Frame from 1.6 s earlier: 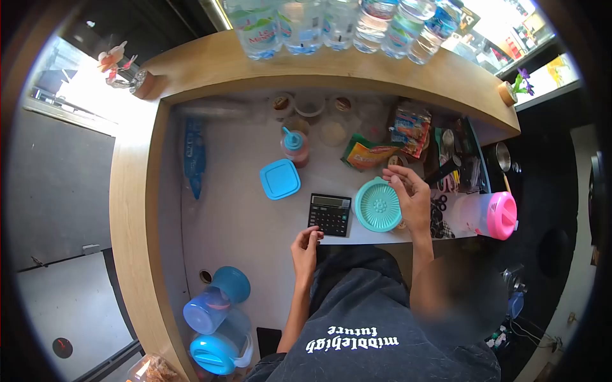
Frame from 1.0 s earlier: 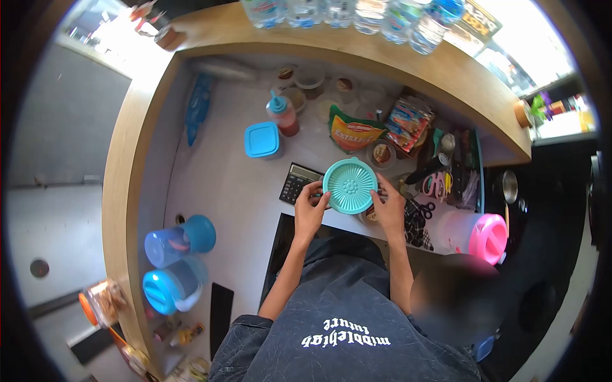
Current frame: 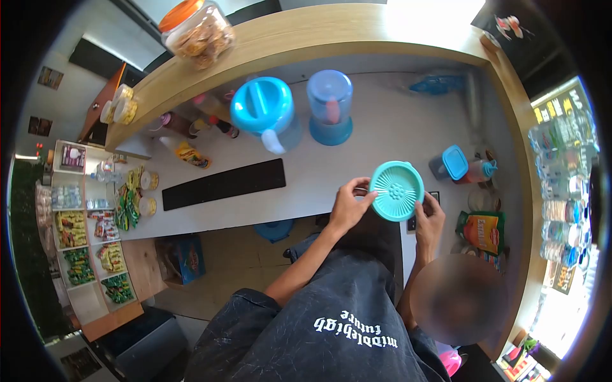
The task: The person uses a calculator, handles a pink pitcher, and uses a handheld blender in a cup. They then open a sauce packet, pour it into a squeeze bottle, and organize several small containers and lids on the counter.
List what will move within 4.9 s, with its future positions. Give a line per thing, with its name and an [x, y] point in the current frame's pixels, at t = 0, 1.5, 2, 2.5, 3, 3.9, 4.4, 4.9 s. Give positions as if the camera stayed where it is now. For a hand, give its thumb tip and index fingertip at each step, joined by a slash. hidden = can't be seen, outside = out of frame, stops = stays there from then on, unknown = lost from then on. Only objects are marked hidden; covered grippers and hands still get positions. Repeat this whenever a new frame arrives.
round container with teal lid: [397, 191] [304, 151] [301, 154] stops
small clear jar with labeled lid: [430, 272] [430, 272] [430, 272] [430, 272] [430, 272] [438, 264] [403, 195] [344, 161]
left hand: [377, 193]/[372, 182] [289, 164]/[283, 158] [284, 163]/[278, 158] [336, 193]/[338, 199] [422, 246]/[424, 239] [427, 266]/[442, 247] [391, 208]/[390, 183] [342, 176]/[331, 164]
right hand: [416, 202]/[421, 192] [324, 147]/[326, 137] [320, 150]/[324, 141] [378, 192]/[378, 188] [438, 261]/[446, 259] [426, 268]/[450, 268] [399, 210]/[419, 187] [346, 177]/[357, 149]

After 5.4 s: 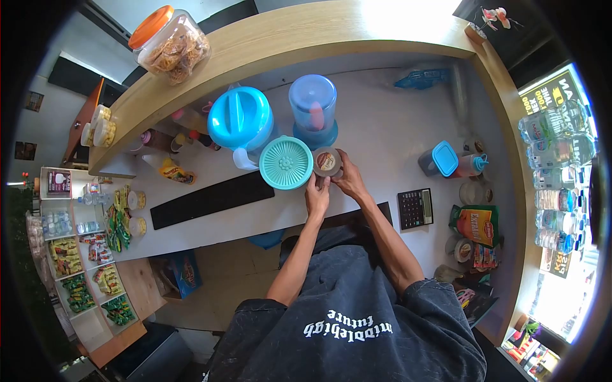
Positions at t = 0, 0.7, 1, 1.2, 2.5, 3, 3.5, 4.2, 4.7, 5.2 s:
small clear jar with labeled lid: [462, 251] [462, 251] [462, 251] [462, 251] [444, 216] [352, 162] [329, 153] [328, 148] [333, 148] [333, 148]
left hand: [328, 176]/[315, 165] [338, 183]/[334, 176] [395, 206]/[388, 196] [422, 229]/[421, 222] [437, 226]/[435, 207] [354, 189]/[334, 171] [337, 183]/[315, 164] [328, 177]/[314, 165] [334, 175]/[320, 164] [354, 191]/[356, 189]
right hand: [329, 177]/[336, 149] [330, 178]/[346, 154] [388, 198]/[400, 187] [424, 222]/[433, 218] [429, 224]/[453, 221] [348, 182]/[366, 155] [327, 172]/[341, 145] [323, 170]/[343, 140] [326, 169]/[346, 140] [350, 178]/[370, 161]

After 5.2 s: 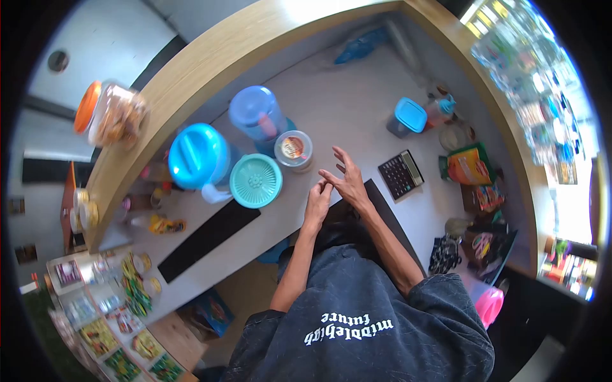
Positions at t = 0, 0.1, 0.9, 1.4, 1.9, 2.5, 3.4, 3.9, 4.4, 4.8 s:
pitcher with pink lid: [486, 303] [486, 303] [486, 303] [481, 306] [483, 308] [484, 288] [254, 293] [150, 280] [134, 258] [137, 251]
left hand: [330, 182]/[333, 179] [356, 183]/[359, 177] [464, 289]/[470, 276] [474, 322]/[495, 295] [477, 325]/[493, 302] [473, 322]/[487, 274] [262, 358]/[223, 325] [143, 312]/[135, 297] [122, 281]/[124, 271] [123, 272]/[126, 263]
right hand: [320, 172]/[335, 147] [349, 172]/[359, 158] [486, 307]/[487, 304] [482, 332]/[482, 324] [488, 331]/[484, 329] [509, 314]/[494, 314] [313, 332]/[299, 325] [159, 303]/[166, 305] [134, 273]/[141, 277] [135, 265]/[141, 269]

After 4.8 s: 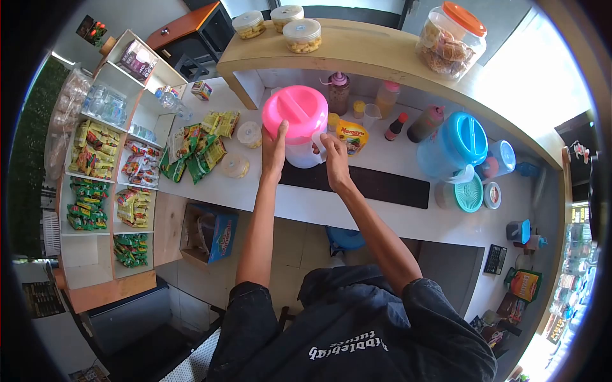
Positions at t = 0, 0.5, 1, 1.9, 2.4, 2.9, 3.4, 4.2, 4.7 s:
glass mug with black handheld blender: [495, 320] [495, 320] [495, 320] [495, 320] [495, 320] [495, 320] [494, 321] [508, 286] [476, 242]
left hand: [284, 121]/[277, 117] [282, 121]/[278, 115] [289, 159]/[284, 152] [474, 295]/[471, 294] [488, 297]/[486, 296] [494, 315]/[501, 310] [493, 323]/[504, 317] [506, 291]/[517, 275] [478, 254]/[480, 230]
right hand: [323, 134]/[312, 143] [321, 134]/[311, 145] [372, 188]/[367, 183] [477, 308]/[475, 303] [481, 320]/[479, 319] [490, 322]/[492, 331] [490, 321]/[496, 327] [502, 290]/[515, 284] [472, 255]/[486, 237]

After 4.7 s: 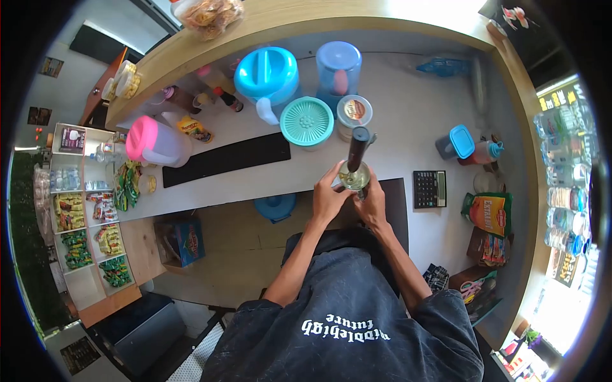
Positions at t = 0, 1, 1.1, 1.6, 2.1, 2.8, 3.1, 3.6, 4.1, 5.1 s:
glass mug with black handheld blender: [354, 176] [310, 165] [310, 164] [307, 157] stops
green and orange sauce pouch: [488, 212] [488, 212] [488, 212] [488, 212] [488, 212] [488, 212] [488, 212] [486, 215] [477, 209] [226, 152]
left hand: [354, 191]/[343, 160] [315, 172]/[301, 154] [315, 170]/[300, 152] [315, 167]/[297, 146] [313, 171]/[296, 151] [358, 200]/[357, 200] [451, 202]/[452, 200] [494, 200]/[499, 192] [473, 196]/[478, 195] [188, 149]/[186, 147]
right hand: [353, 194]/[366, 165] [316, 180]/[319, 150] [316, 176]/[319, 148] [314, 169]/[317, 141] [314, 174]/[319, 144] [404, 199]/[409, 191] [474, 237]/[477, 238] [491, 237]/[495, 236] [494, 225]/[496, 222] [248, 137]/[246, 129]

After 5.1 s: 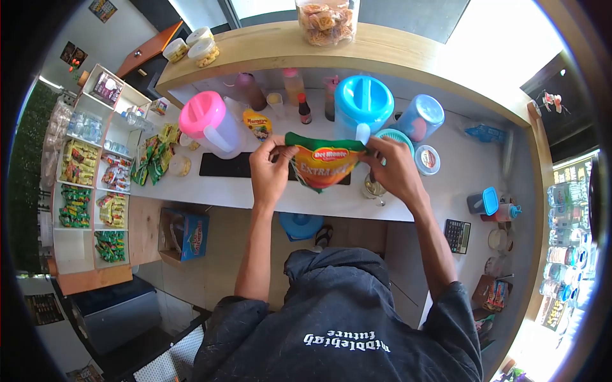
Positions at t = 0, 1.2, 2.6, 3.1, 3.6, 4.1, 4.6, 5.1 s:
green and orange sauce pouch: [324, 162] [305, 116] stops
squeeze bottle with blue cap: [505, 212] [505, 212] [505, 212] [505, 215] [523, 228] [514, 220] [345, 133] [265, 118]
left hand: [296, 145]/[293, 143] [285, 107]/[281, 102] [510, 217]/[511, 205] [502, 221]/[508, 203] [522, 238]/[526, 218] [513, 238]/[510, 201] [359, 150]/[330, 108] [272, 124]/[257, 110]
right hand: [366, 158]/[367, 150] [325, 102]/[325, 100] [502, 233]/[513, 231] [501, 219]/[512, 213] [519, 234]/[529, 225] [506, 236]/[525, 212] [351, 153]/[363, 105] [271, 126]/[271, 105]

